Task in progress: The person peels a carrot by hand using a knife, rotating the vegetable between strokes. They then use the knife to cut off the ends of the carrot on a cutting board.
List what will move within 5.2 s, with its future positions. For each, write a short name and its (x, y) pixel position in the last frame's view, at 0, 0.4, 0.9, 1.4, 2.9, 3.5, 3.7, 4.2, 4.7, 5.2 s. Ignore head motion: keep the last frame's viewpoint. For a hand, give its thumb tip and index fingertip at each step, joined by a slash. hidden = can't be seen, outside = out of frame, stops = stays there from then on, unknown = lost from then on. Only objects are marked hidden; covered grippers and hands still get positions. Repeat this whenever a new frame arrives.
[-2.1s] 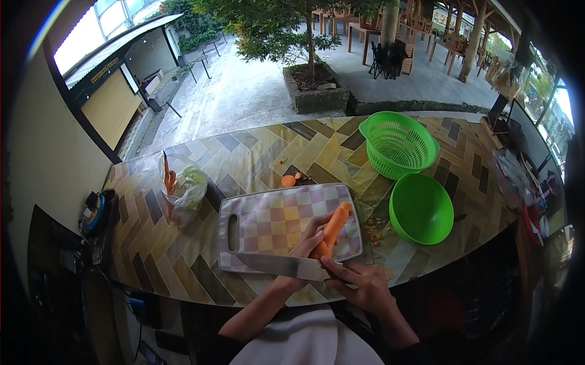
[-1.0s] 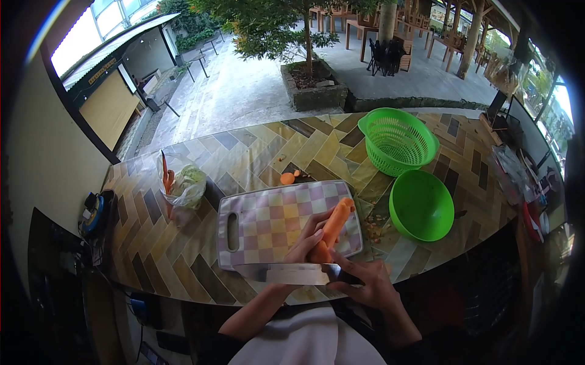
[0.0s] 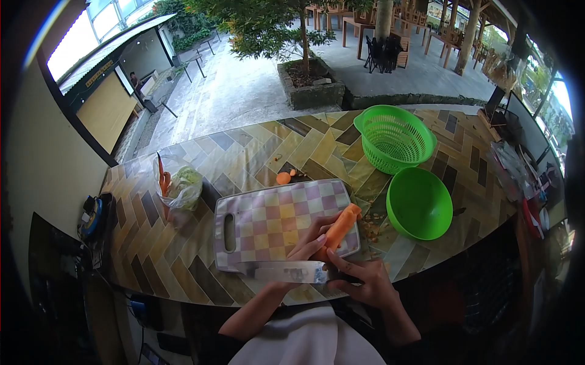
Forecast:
orange carrot: (337, 232) (341, 231) (342, 234) (339, 236) (312, 235) (324, 232) (320, 232) stops
kitchen knife with black handle: (300, 272) (302, 263) (302, 273) (297, 273) (364, 225) (297, 254) (296, 260) stops
left hand: (325, 237)/(339, 217) (327, 238)/(341, 220) (330, 238)/(345, 220) (326, 242)/(341, 222) (299, 237)/(317, 218) (304, 231)/(326, 226) (299, 230)/(322, 227) (296, 234)/(320, 234) stops
right hand: (327, 289)/(327, 252) (327, 284)/(331, 246) (329, 291)/(330, 249) (324, 289)/(323, 253) (363, 235)/(368, 235) (319, 272)/(324, 241) (318, 275)/(322, 243) (316, 278)/(317, 246) (312, 275)/(311, 246) (313, 276)/(310, 245)

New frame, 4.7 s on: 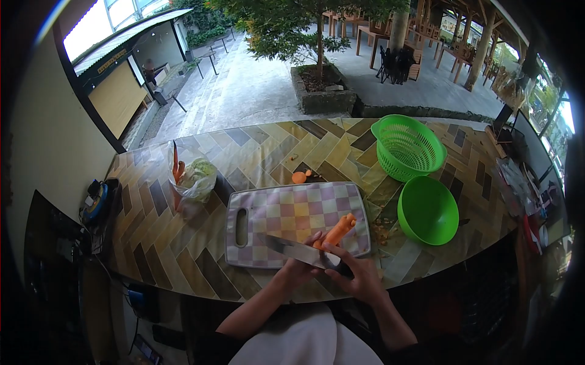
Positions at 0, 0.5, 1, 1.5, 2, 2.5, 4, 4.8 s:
kitchen knife with black handle: (311, 255) (309, 257) (304, 251) (302, 241) (304, 244) (307, 241) (318, 228) (323, 223)
right hand: (326, 272)/(328, 243) (328, 273)/(327, 242) (326, 270)/(327, 240) (324, 264)/(323, 240) (324, 264)/(325, 235) (326, 262)/(326, 236) (332, 253)/(339, 226) (336, 247)/(343, 217)

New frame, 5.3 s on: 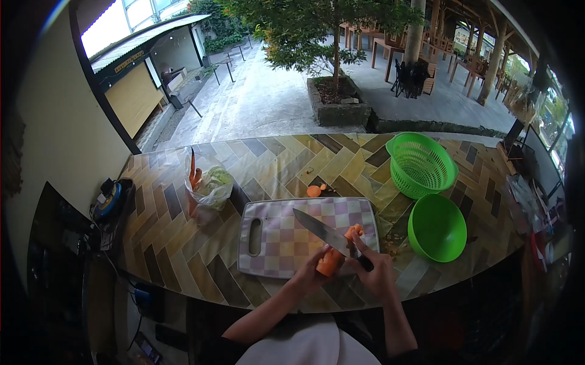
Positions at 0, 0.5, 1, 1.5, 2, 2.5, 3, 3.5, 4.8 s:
left hand: (325, 246)/(338, 249) (326, 245)/(340, 249) (327, 246)/(339, 248) (327, 247)/(340, 250) (324, 247)/(337, 250) (326, 245)/(341, 249) (328, 247)/(339, 250) (330, 247)/(341, 246) (334, 248)/(345, 238)
right hand: (347, 261)/(355, 231) (349, 260)/(355, 233) (350, 262)/(358, 233) (351, 262)/(358, 236) (349, 267)/(358, 236) (349, 262)/(357, 235) (353, 264)/(363, 234) (355, 261)/(363, 234) (346, 272)/(352, 244)

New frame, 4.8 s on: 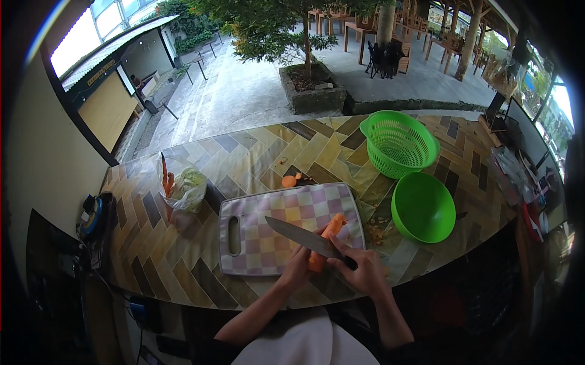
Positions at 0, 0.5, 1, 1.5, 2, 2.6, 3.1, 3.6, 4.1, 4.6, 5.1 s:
kitchen knife with black handle: (313, 242) (311, 243) (311, 236) (315, 232) (314, 233) (315, 235) (318, 229) (319, 233) (329, 221) (367, 206) (328, 237)
right hand: (329, 264)/(332, 234) (327, 263)/(330, 234) (327, 257)/(329, 231) (330, 254)/(339, 220) (331, 254)/(336, 223) (332, 258)/(336, 226) (334, 253)/(341, 221) (336, 253)/(343, 218) (341, 243)/(345, 217) (373, 230)/(377, 220) (347, 258)/(352, 227)

